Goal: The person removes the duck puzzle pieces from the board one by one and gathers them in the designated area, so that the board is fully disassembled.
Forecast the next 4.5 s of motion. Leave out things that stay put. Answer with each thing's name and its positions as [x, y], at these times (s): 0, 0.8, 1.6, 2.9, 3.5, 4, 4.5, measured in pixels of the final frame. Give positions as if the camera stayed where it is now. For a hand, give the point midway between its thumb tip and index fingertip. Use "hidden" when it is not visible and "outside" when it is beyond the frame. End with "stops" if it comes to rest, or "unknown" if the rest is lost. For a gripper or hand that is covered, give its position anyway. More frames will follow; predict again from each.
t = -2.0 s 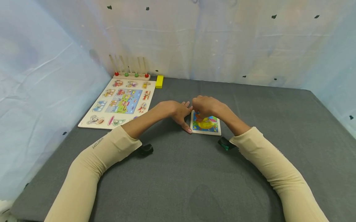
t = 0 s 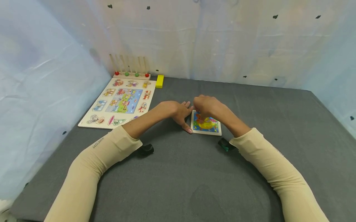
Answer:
blue puzzle piece with orange beak: [197, 115] [197, 115] [198, 115] [217, 102] [233, 115] stops
right hand: [197, 118] [197, 119] [194, 117] [217, 100] [232, 112] [233, 108] [235, 111]

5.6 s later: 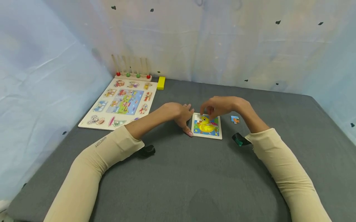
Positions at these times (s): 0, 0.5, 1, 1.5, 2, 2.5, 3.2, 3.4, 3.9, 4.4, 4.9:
yellow and blue duck head puzzle piece: [206, 119] [206, 119] [206, 119] [206, 119] [206, 118] [205, 118] [240, 104] [248, 111] [249, 119] stops
right hand: [203, 118] [203, 121] [202, 121] [203, 121] [205, 121] [201, 115] [237, 101] [245, 108] [245, 117] stops

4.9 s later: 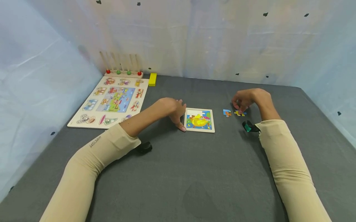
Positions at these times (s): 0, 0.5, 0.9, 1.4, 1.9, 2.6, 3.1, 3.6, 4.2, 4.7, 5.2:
blue and green corner puzzle piece: [207, 114] [207, 114] [207, 114] [207, 114] [207, 114] [207, 113] [207, 113] [206, 111] [244, 102] [253, 112] [253, 113]
right hand: [238, 112] [236, 111] [223, 107] [204, 112] [204, 115] [204, 115] [206, 113] [207, 110] [237, 99] [249, 109] [254, 113]

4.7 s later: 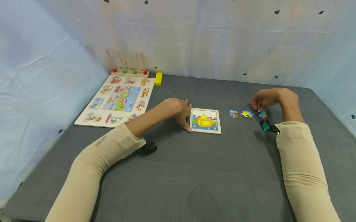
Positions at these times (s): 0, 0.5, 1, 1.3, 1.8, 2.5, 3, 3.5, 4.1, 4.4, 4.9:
blue and yellow duck chest puzzle piece: [197, 120] [197, 120] [197, 120] [197, 120] [197, 120] [197, 120] [197, 120] [197, 120] [197, 120] [197, 119] [221, 113]
right hand: [258, 110] [262, 115] [259, 115] [260, 114] [249, 104] [225, 100] [202, 110] [198, 122] [198, 120] [196, 119] [217, 112]

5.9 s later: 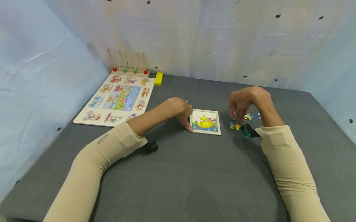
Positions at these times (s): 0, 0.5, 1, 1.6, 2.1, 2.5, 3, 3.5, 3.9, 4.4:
yellow duck body puzzle piece: [205, 120] [205, 120] [205, 120] [204, 120] [204, 118] [205, 118] [208, 116] [233, 115] [250, 127] [250, 128]
right hand: [235, 119] [212, 115] [203, 123] [204, 122] [202, 121] [203, 120] [207, 112] [230, 112] [248, 123] [249, 132]

